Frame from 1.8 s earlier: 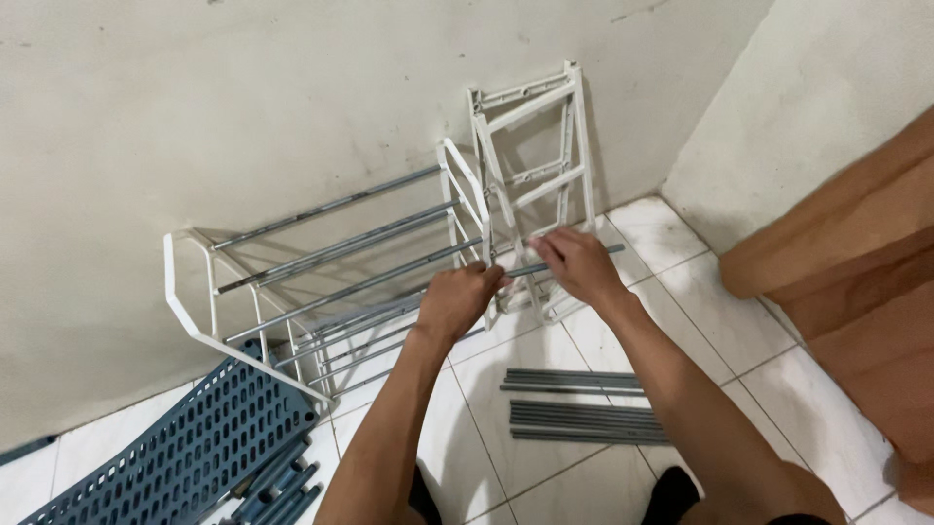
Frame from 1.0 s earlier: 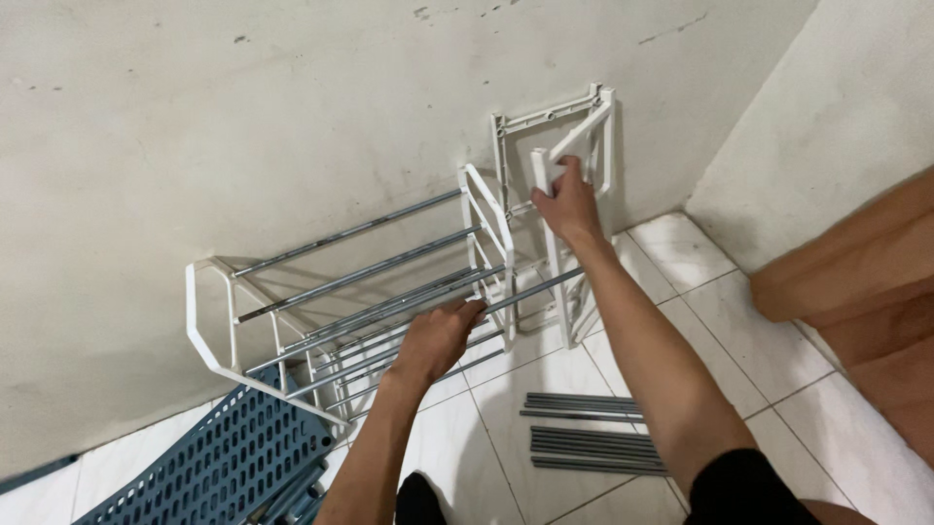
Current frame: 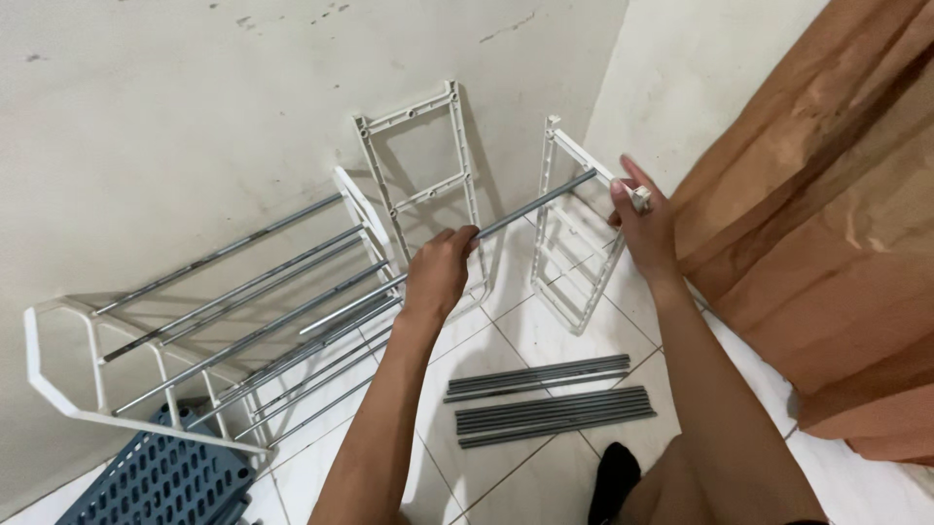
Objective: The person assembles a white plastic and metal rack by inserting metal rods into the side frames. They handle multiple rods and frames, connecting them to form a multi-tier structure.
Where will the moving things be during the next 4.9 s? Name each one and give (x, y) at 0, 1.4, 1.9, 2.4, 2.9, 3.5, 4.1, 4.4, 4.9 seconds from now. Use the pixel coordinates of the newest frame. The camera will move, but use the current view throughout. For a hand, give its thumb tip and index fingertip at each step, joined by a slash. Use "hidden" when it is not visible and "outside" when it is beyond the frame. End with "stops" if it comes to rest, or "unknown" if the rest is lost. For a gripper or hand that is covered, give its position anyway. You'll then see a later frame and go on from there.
grey metal rod: (450, 252) (461, 212) (462, 210) (459, 212) (461, 210) (459, 210) (464, 209) (459, 197) (455, 198)
white plastic side frame: (587, 226) (620, 239) stops
left hand: (473, 243)/(475, 235) (475, 215)/(503, 197) (478, 213)/(502, 198) (491, 206)/(500, 197) (495, 206)/(504, 197) (492, 207)/(502, 199) (501, 210)/(507, 198) (503, 196)/(497, 192) (513, 196)/(507, 186)
right hand: (614, 187)/(624, 161) (647, 203)/(652, 186) stops

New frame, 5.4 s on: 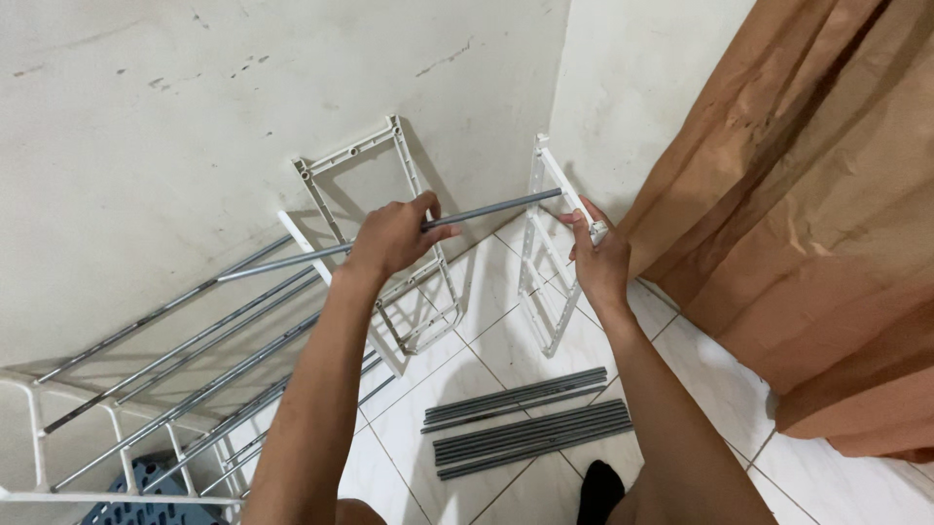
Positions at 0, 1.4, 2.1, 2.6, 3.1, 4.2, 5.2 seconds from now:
grey metal rod: (391, 235) (407, 234) (403, 239) (411, 247) (415, 251) (422, 262) (440, 280)
white plastic side frame: (556, 249) (560, 251) (562, 245) (561, 245) (562, 243) (561, 243) (577, 239)
left hand: (451, 226)/(429, 221) (435, 224)/(425, 234) (440, 232)/(436, 228) (449, 240)/(444, 235) (451, 237)/(442, 237) (449, 254)/(437, 249) (453, 281)/(464, 270)
right hand: (576, 214)/(579, 197) (580, 215)/(584, 195) (584, 206)/(584, 196) (573, 270)/(576, 266) (578, 275)/(575, 269) (576, 271)/(576, 261) (593, 272)/(595, 260)

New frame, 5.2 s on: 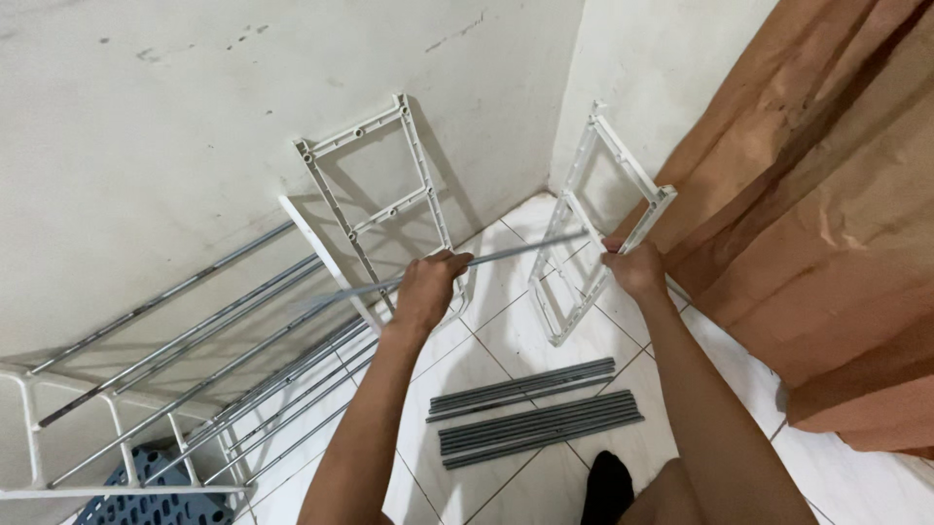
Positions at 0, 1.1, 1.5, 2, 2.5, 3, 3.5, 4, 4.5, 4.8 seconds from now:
grey metal rod: (444, 268) (501, 256) (469, 254) (479, 250) (477, 259) stops
white plastic side frame: (588, 223) (612, 231) (614, 235) (607, 231) (617, 234) (625, 240) (619, 240) stops
left hand: (458, 269)/(470, 257) (493, 267)/(518, 251) (475, 257)/(493, 248) (480, 256)/(499, 242) (501, 265)/(508, 256) (501, 260)/(508, 250) (499, 259)/(507, 250) stops
right hand: (604, 259)/(607, 246) (630, 264)/(634, 256) (625, 265)/(626, 258) (620, 268)/(619, 256) (630, 270)/(627, 261) (634, 276)/(632, 265) (628, 277)/(630, 260) stops

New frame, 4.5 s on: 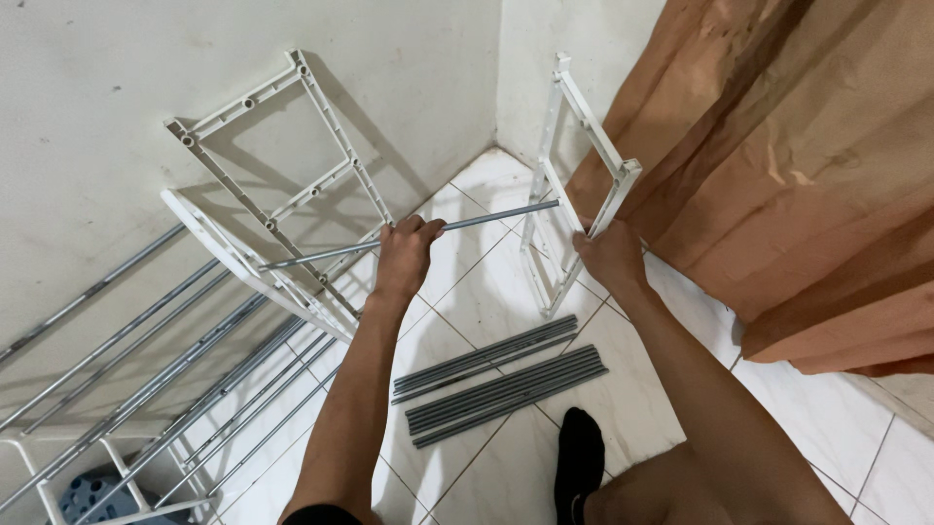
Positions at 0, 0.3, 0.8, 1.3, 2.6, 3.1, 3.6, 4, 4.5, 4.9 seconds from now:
grey metal rod: (410, 235) (411, 236) (411, 237) (409, 235) (413, 221) (411, 231) (419, 231) (421, 223) (431, 228) (417, 228)
left hand: (436, 234)/(444, 228) (437, 234)/(444, 229) (441, 234)/(444, 230) (443, 233)/(442, 232) (462, 216)/(449, 214) (456, 227)/(444, 215) (463, 224)/(454, 224) (462, 219)/(446, 216) (471, 227)/(454, 221) (459, 218)/(447, 223)
right hand: (576, 237)/(581, 221) (576, 236)/(580, 221) (573, 236)/(575, 220) (574, 237)/(582, 232) (572, 232)/(588, 241) (570, 231)/(573, 223) (579, 233)/(580, 225) (577, 235)/(585, 234) (586, 232)/(589, 218) (576, 235)/(588, 240)

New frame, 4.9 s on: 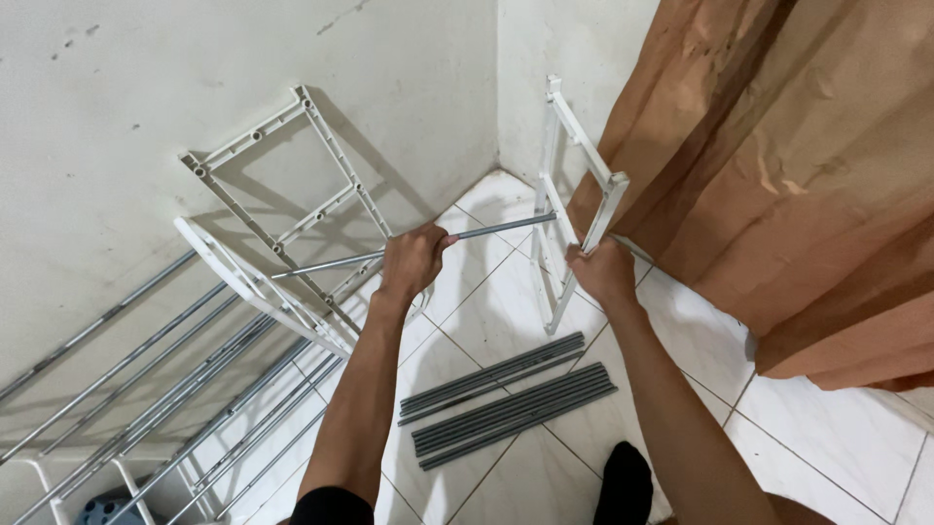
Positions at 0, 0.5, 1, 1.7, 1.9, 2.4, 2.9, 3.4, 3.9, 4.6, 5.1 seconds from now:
right hand: (570, 250)/(584, 254) (572, 252)/(577, 239) (572, 252)/(574, 244) (567, 256)/(572, 249) (569, 255)/(572, 237) (569, 257)/(576, 247) (572, 251)/(576, 238) (566, 251)/(574, 238) (574, 249)/(583, 255) (576, 250)/(583, 241) (578, 249)/(579, 257)

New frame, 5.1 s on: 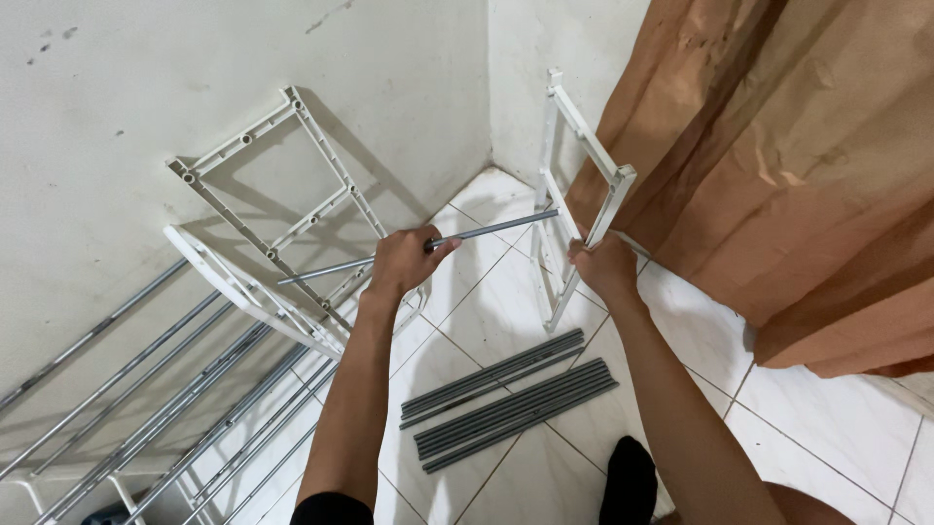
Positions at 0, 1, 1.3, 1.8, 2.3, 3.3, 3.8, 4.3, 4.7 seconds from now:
left hand: (454, 242)/(435, 248) (434, 248)/(428, 233) (423, 256)/(430, 241) (446, 242)/(427, 262) (424, 251)/(425, 240) (445, 263)/(454, 235) (448, 246)/(447, 237) (459, 237)/(459, 248) (402, 255)/(407, 243)
right hand: (574, 244)/(574, 252) (578, 243)/(576, 233) (574, 246)/(578, 229) (572, 247)/(577, 230) (575, 244)/(578, 229) (579, 245)/(580, 230) (570, 250)/(575, 261) (579, 246)/(583, 230) (585, 241)/(588, 227)

